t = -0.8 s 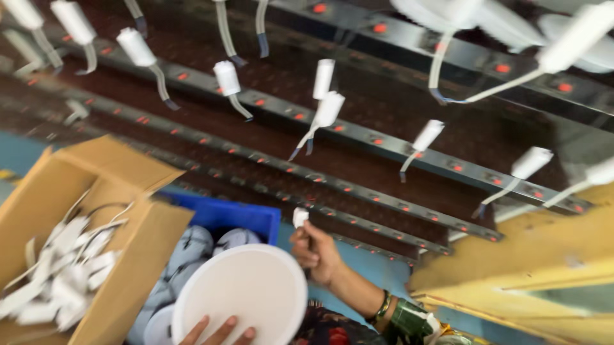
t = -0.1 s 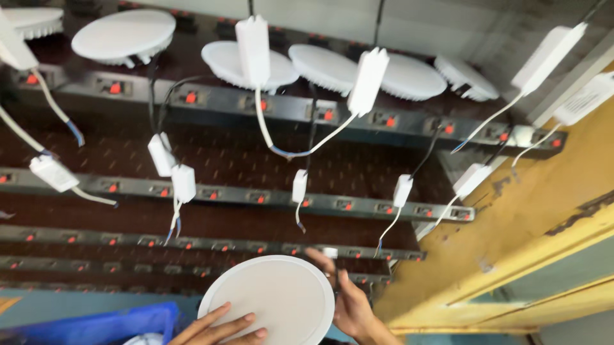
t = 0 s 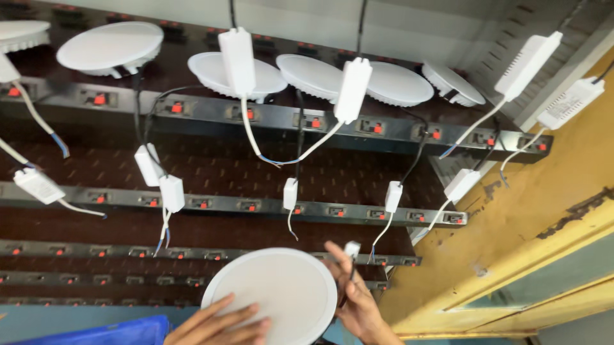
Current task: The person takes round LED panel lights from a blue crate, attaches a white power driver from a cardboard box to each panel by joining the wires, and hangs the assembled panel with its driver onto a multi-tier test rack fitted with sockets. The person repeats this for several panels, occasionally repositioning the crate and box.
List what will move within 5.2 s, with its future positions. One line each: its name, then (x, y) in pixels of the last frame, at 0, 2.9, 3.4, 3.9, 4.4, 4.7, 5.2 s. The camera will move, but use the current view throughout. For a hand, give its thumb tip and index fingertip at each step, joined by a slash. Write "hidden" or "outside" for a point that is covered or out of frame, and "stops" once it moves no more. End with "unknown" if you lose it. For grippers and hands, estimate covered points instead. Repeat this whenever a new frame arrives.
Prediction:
left hand: (256, 342)/(261, 332) outside outside outside outside outside outside
right hand: (352, 290)/(329, 250) outside outside outside outside outside outside

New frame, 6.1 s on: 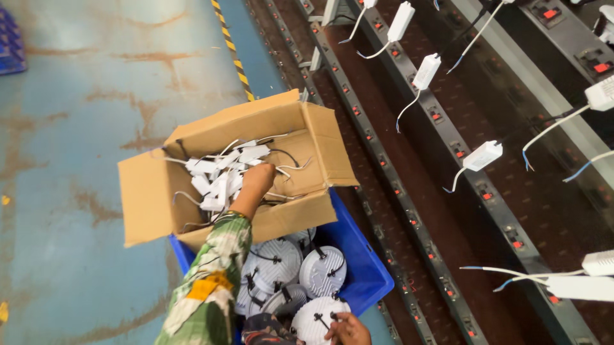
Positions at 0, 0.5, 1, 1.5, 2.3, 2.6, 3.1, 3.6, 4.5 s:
round white LED panel: (319, 321) (322, 315) (326, 307) outside outside outside outside outside (340, 308)
left hand: (271, 171)/(271, 171) (268, 178)/(271, 172) (259, 194)/(260, 186) (304, 310)/(306, 300) (306, 329)/(305, 327) (309, 335)/(300, 335) (309, 332)/(299, 334) (308, 338)/(302, 343) outside/(310, 327)

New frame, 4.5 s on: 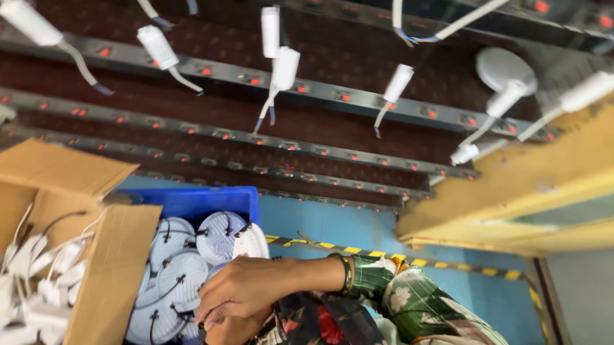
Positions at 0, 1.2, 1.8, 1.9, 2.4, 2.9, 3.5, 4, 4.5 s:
round white LED panel: (251, 245) (363, 208) (409, 71) (410, 67) (410, 76) (441, 68) hidden hidden hidden
white power driver with wires: hidden hidden (419, 170) (415, 155) (385, 169) (418, 165) stops
round white LED panel: (208, 299) (208, 299) (208, 299) (208, 299) (208, 299) (208, 299) (208, 299) (213, 307) (158, 325)
left hand: (267, 313)/(261, 276) (311, 208)/(303, 182) (387, 76)/(362, 57) (394, 67)/(368, 51) (402, 67)/(382, 50) (321, 193)/(322, 184) (230, 300)/(210, 305) (230, 288)/(210, 290) (198, 275)/(187, 280)
right hand: (214, 318)/(203, 323) (349, 285)/(341, 281) (400, 197)/(406, 183) (396, 205)/(401, 193) (389, 228)/(388, 217) (344, 233)/(338, 230) (286, 304)/(279, 299) (295, 303)/(289, 298) (230, 320)/(218, 331)

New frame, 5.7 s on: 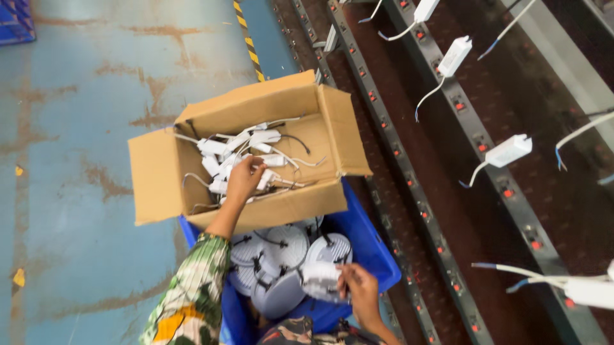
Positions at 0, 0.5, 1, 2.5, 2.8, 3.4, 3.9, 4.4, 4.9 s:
round white LED panel: (324, 281) (339, 300) (328, 292) (336, 286) (330, 281) (329, 304) (338, 301) (337, 310) (340, 309)
left hand: (267, 165)/(261, 160) (254, 174)/(254, 150) (248, 185)/(251, 175) (267, 200)/(270, 198) (277, 266)/(277, 259) (299, 310)/(300, 314) (303, 318)/(298, 323) (305, 324)/(301, 334) (306, 337)/outside
right hand: (346, 271)/(338, 271) (350, 293)/(342, 295) (350, 281)/(343, 275) (340, 265)/(336, 258) (333, 265)/(327, 256) (324, 308)/(320, 301) (328, 319)/(329, 314) (328, 323)/(327, 319) (323, 337)/(339, 340)

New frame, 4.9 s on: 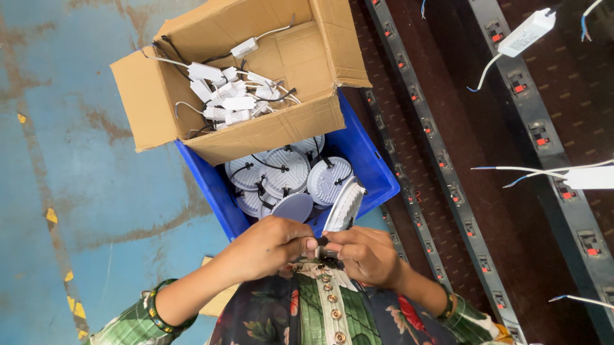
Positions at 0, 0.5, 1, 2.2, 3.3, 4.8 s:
round white LED panel: (342, 213) (353, 221) (342, 229) outside outside outside
white power driver with wires: hidden hidden hidden hidden (509, 314) (531, 302)
round white LED panel: (293, 209) (293, 209) (293, 209) (293, 209) (293, 209) (313, 223)
left hand: (312, 245)/(308, 255) (317, 250)/(312, 260) (302, 239)/(313, 235) outside (496, 303)/(511, 291) (303, 235)/(306, 223)
right hand: (328, 246)/(343, 246) (332, 256)/(345, 256) (336, 240)/(343, 228) outside (458, 264)/(448, 244) (329, 216)/(325, 208)

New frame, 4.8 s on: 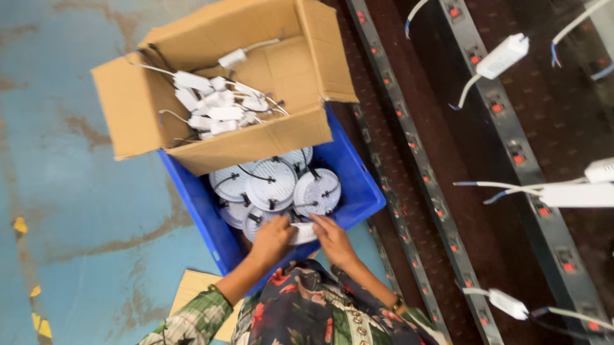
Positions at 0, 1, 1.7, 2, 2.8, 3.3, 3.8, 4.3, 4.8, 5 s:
round white LED panel: (300, 233) (339, 233) (343, 234) (379, 223) (411, 252) (417, 257) stops
left hand: (290, 245)/(294, 233) (164, 45)/(141, 42) (202, 77)/(210, 75) (332, 222)/(335, 210) (353, 261)/(356, 247) (354, 261)/(355, 248) (355, 262)/(356, 249) (355, 252)/(349, 250) stops
right hand: (316, 226)/(313, 218) (360, 229)/(354, 229) (358, 221)/(355, 218) (367, 228)/(366, 223) (370, 259)/(373, 247) stops

